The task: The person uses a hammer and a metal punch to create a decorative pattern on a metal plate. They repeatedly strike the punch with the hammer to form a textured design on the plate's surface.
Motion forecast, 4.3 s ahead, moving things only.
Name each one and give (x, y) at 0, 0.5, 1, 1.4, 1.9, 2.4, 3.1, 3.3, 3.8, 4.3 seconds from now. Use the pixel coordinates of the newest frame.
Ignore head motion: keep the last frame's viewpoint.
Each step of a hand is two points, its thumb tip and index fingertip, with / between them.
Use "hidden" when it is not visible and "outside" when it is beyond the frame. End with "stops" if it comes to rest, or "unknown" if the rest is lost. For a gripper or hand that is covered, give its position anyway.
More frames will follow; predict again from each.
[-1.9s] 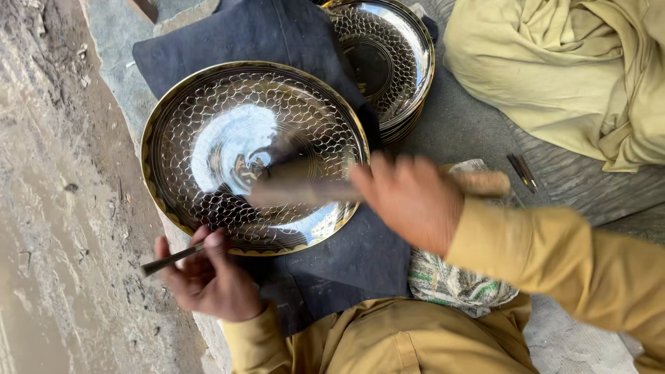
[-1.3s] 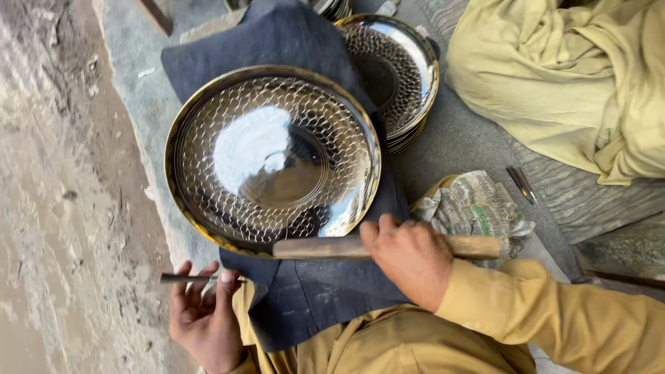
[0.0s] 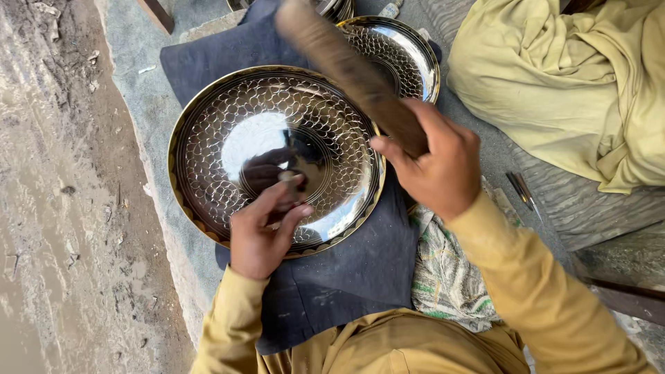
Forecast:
large patterned metal plate with gold rim: (276, 162) (285, 143) stops
wooden stick mallet: (364, 85) (425, 194) (417, 206) (399, 197) (331, 157) (339, 147) (388, 218) (385, 210) (358, 142) (378, 174)
metal punch: (289, 189) (335, 188) (352, 198) (329, 194) (278, 198) (305, 182) (332, 201) (338, 199) (301, 192) (316, 191)
left hand: (304, 212)/(291, 180) (332, 200)/(345, 176) (336, 207)/(365, 190) (323, 203)/(335, 181) (302, 201)/(286, 190) (315, 199)/(311, 178) (319, 209)/(344, 192) (327, 211)/(343, 195) (312, 206)/(301, 180) (322, 207)/(322, 185)
right hand: (373, 145)/(398, 114) (436, 229)/(445, 195) (414, 241)/(423, 213) (424, 231)/(427, 202) (394, 174)/(367, 144) (398, 160)/(372, 125) (415, 249)/(420, 220) (415, 244)/(418, 217) (417, 176)/(405, 144) (445, 203)/(427, 173)

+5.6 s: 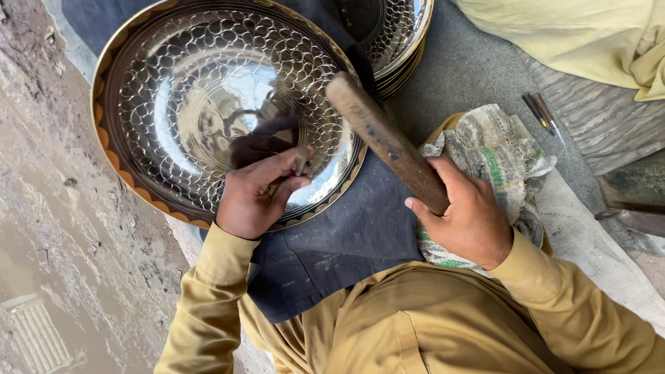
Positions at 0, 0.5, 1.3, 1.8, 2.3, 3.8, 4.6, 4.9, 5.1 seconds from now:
wooden stick mallet: (395, 151) (381, 133) (340, 108) (382, 154) (389, 199) (315, 72) (340, 99) (355, 95) (388, 118)
metal punch: (299, 164) (296, 165) (276, 161) (324, 165) (347, 202) (280, 159) (271, 172) (297, 157) (310, 160)
left hand: (306, 181)/(302, 147) (303, 183)/(300, 155) (297, 180)/(281, 151) (313, 187)/(322, 157) (322, 198)/(348, 191) (296, 181)/(278, 148) (295, 179)/(272, 157) (311, 178)/(297, 140) (317, 182)/(310, 147)
right hand: (411, 199)/(421, 166) (420, 187)/(413, 155) (413, 135)/(388, 95) (426, 204)/(420, 162) (402, 216)/(411, 193) (388, 117)/(373, 80) (370, 105)/(341, 81) (430, 133)/(399, 84) (457, 160)/(426, 127)

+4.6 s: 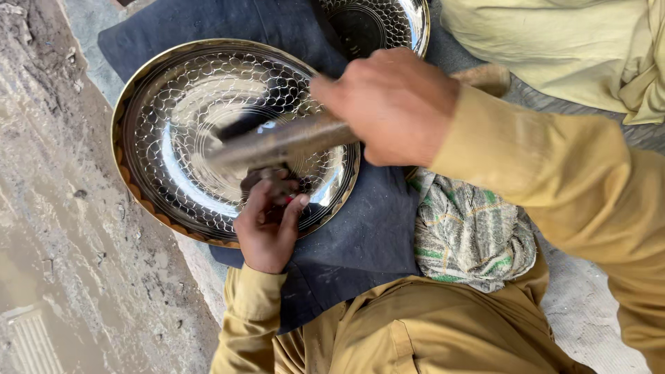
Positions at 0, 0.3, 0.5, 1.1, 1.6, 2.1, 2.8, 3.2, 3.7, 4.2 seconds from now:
wooden stick mallet: (348, 125) (363, 121) (394, 143) (385, 219) (438, 191) (390, 215) (355, 141) (278, 132) (233, 122) (274, 118)
metal punch: (281, 190) (305, 176) (318, 180) (324, 215) (330, 200) (331, 212) (303, 186) (259, 202) (252, 212) (263, 201)
left hand: (303, 197)/(281, 175) (318, 196)/(306, 160) (323, 201)/(318, 167) (332, 225)/(338, 207) (328, 215)/(341, 188) (326, 225)/(346, 201) (307, 210)/(301, 178) (287, 209)/(261, 196) (280, 207)/(254, 211) (285, 212)/(256, 191)
right hand: (376, 131)/(349, 108) (433, 158)/(403, 113) (459, 184)/(429, 152) (428, 234)/(428, 211) (429, 224)/(447, 201) (425, 242)/(430, 210) (419, 179)/(395, 156) (345, 147)/(313, 130) (267, 130)/(229, 100) (340, 127)/(295, 95)

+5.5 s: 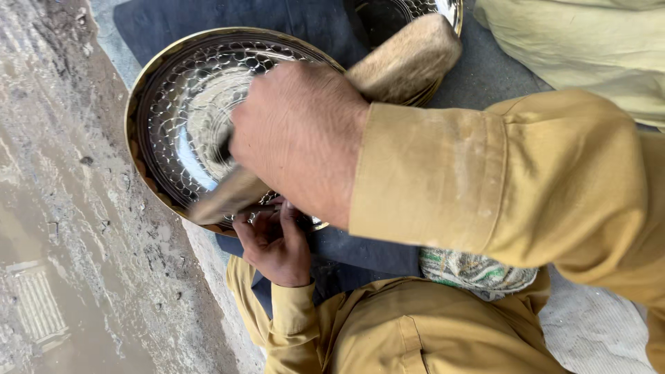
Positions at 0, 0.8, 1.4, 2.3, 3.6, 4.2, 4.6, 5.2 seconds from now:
large patterned metal plate with gold rim: (245, 130) (258, 172) (272, 136) (275, 127) stops
wooden stick mallet: (322, 119) (365, 116) (353, 120) (288, 134) (392, 181) (374, 146) (350, 127) (385, 121)
metal punch: (260, 208) (154, 292) (271, 196) (264, 188) (327, 186) (280, 188) (283, 183) (301, 178)
left hand: (287, 206)/(256, 199) (214, 248)/(173, 239) (291, 205)/(274, 196) (291, 193)/(265, 185) (320, 203)/(326, 173) (306, 200)/(275, 178) (306, 200)/(285, 173) (309, 201)/(302, 167)
right hand: (288, 163)/(299, 142) (394, 153)/(394, 104) (379, 155)/(393, 115) (307, 139)/(302, 124) (433, 212)/(433, 190) (404, 190)/(412, 160) (405, 140)/(377, 126) (432, 173)/(430, 146)

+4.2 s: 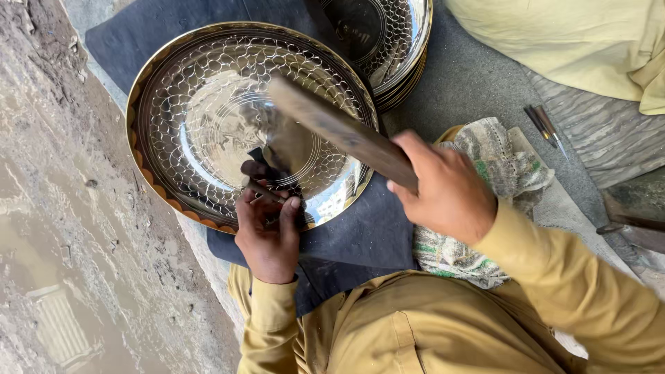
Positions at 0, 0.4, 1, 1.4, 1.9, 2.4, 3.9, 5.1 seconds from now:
wooden stick mallet: (355, 140) (328, 124) (364, 113) (358, 141) (359, 148) (307, 116) (386, 154) (325, 111)
metal punch: (267, 192) (270, 187) (288, 180) (277, 192) (287, 186) (266, 194) (294, 177) (277, 182)
left hand: (294, 202)/(261, 183) (295, 201)/(270, 177) (298, 203)/(287, 169) (297, 198)/(274, 177) (300, 199)/(283, 170) (292, 198)/(264, 185) (311, 197)/(299, 169) (305, 195)/(282, 172)
right hand: (391, 182)/(395, 151) (385, 131)/(355, 120) (418, 162)/(412, 135) (400, 153)/(366, 123) (374, 149)/(343, 119) (319, 133)/(300, 111) (410, 201)/(415, 172) (354, 125)/(337, 115)

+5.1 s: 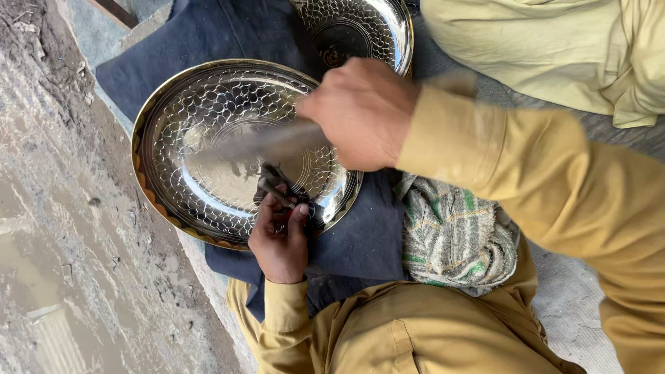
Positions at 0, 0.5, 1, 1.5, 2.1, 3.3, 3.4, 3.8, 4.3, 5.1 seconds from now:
wooden stick mallet: (322, 127) (324, 125) (250, 125) (305, 108) (359, 146) (397, 130) (355, 112) (416, 189) (404, 221) (410, 216)
metal punch: (277, 195) (273, 201) (264, 208) (276, 198) (307, 182) (299, 186) (301, 179) (343, 188) (349, 218) (364, 213)
left hand: (304, 207)/(282, 185) (298, 204)/(275, 196) (296, 205)/(273, 207) (304, 202)/(281, 190) (323, 203)/(309, 177) (319, 196)/(289, 171) (321, 196)/(295, 170) (343, 206)/(344, 174) (352, 221)/(367, 209) (344, 218)/(373, 206)
right hand: (349, 140)/(333, 130) (311, 146)/(310, 133) (249, 141)/(249, 125) (308, 111)/(294, 86) (424, 168)/(395, 142) (424, 137)/(394, 118) (426, 133)/(400, 115) (452, 216)/(453, 192) (434, 238)/(442, 219) (434, 244)/(447, 218)

